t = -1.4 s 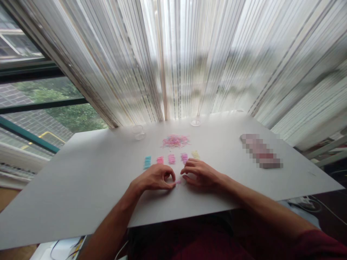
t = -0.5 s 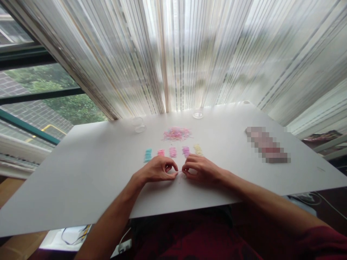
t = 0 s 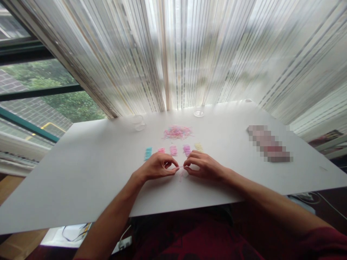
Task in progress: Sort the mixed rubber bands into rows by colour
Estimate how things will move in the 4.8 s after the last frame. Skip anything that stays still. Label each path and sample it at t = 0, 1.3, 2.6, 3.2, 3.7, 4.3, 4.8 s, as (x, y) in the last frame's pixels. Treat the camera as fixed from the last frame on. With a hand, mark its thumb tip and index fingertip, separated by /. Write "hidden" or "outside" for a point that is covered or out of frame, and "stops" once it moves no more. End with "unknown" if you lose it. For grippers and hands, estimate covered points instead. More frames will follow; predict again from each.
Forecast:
left hand: (177, 169)/(177, 170) (176, 169)/(179, 169) (180, 169)/(181, 169) (179, 165)/(180, 165) (180, 163)/(181, 160) (178, 164)/(181, 163) (179, 162)/(179, 162)
right hand: (185, 168)/(185, 168) (184, 167)/(183, 168) (184, 168)/(184, 170) (184, 166)/(186, 168) (186, 163)/(186, 166) (187, 165)/(187, 168) (189, 161)/(189, 164)

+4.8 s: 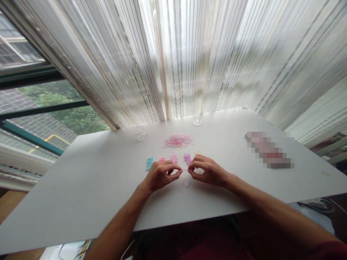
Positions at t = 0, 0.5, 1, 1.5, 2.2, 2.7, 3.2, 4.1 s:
yellow rubber band: (186, 170) (196, 157) (199, 152) (198, 157) (197, 158) hidden hidden hidden
light pink rubber band: (182, 170) (185, 166) (188, 165) (188, 166) (188, 166) (187, 163) (170, 162) (174, 166)
left hand: (180, 171)/(180, 172) (183, 165)/(183, 166) (186, 166)/(185, 166) (186, 166)/(185, 166) (186, 167)/(185, 166) (187, 164)/(186, 162) (169, 162)/(170, 163) (169, 167)/(171, 167)
right hand: (190, 171)/(190, 174) (198, 157)/(198, 159) (200, 152)/(200, 154) (199, 157)/(199, 158) (197, 157)/(197, 158) (192, 164)/(192, 165) (194, 162)/(191, 162) (195, 162)/(193, 163)

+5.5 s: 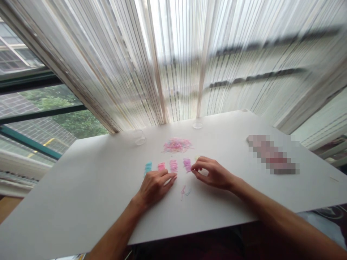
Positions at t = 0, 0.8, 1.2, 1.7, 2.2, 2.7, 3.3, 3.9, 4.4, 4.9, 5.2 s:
pink rubber band: (183, 190) (183, 190) (180, 186) (181, 180) (180, 179) (173, 172) (174, 171) hidden hidden hidden hidden
left hand: (175, 178)/(176, 177) (178, 186)/(178, 188) (177, 184)/(177, 186) (178, 182)/(180, 181) (177, 180)/(178, 180) (170, 174)/(171, 173) (174, 176)/(174, 175) (175, 180)/(179, 176) (178, 184)/(180, 184) (178, 181)/(179, 182) (178, 181)/(179, 181)
right hand: (194, 171)/(192, 173) (186, 188)/(185, 187) (185, 186)/(186, 187) (185, 180)/(186, 183) (185, 180)/(185, 182) (186, 178)/(185, 180) (187, 178)/(186, 181) (190, 182)/(187, 184) (187, 187)/(187, 185) stops

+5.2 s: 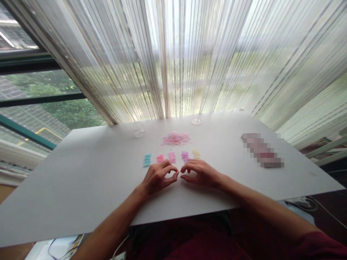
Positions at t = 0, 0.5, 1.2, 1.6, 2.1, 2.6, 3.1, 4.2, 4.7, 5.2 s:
yellow rubber band: (181, 174) (197, 153) (200, 164) (198, 162) (197, 160) hidden hidden hidden hidden hidden
pink rubber band: (182, 183) (182, 183) (182, 183) (182, 183) (181, 180) (176, 175) (177, 170) (172, 164) stops
left hand: (177, 172)/(177, 172) (179, 179)/(179, 177) (178, 179)/(178, 179) (181, 185)/(179, 182) (177, 182)/(177, 181) (174, 174)/(174, 175) (173, 172)/(175, 170) (169, 165)/(170, 163) stops
right hand: (182, 177)/(182, 174) (200, 154)/(198, 155) (204, 165)/(202, 167) (201, 163)/(198, 165) (202, 164)/(199, 166) (180, 176)/(178, 173) (181, 169)/(179, 171) (183, 167)/(181, 169) (185, 165)/(183, 167) (190, 176)/(186, 178)

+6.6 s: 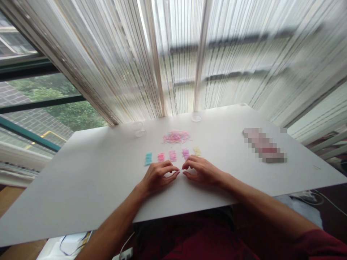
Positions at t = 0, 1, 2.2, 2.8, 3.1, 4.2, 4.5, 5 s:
teal rubber band: (181, 171) (152, 163) (149, 164) (149, 164) (149, 164) hidden hidden hidden
left hand: (178, 172)/(179, 172) (151, 164)/(151, 163) (147, 168)/(149, 168) (144, 168)/(146, 168) (145, 168)/(146, 169) (156, 151)/(158, 150) (173, 137)/(176, 130) (174, 135)/(177, 135)
right hand: (185, 172)/(183, 172) (184, 169)/(183, 172) (184, 171)/(183, 173) (185, 171)/(183, 174) (185, 170)/(184, 173) (195, 136)/(193, 136) (193, 137)/(191, 135) (190, 138)/(187, 138)

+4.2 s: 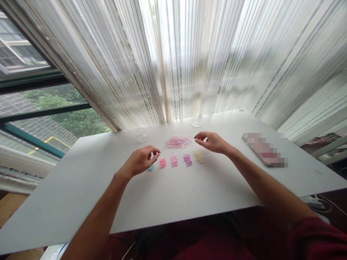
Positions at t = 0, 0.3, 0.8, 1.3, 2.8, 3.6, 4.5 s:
left hand: (158, 156)/(160, 156) (175, 142)/(177, 135) (175, 140)/(178, 140) (174, 138)/(176, 138) (176, 141)/(177, 137) (173, 141)/(175, 139) (171, 137)/(173, 138)

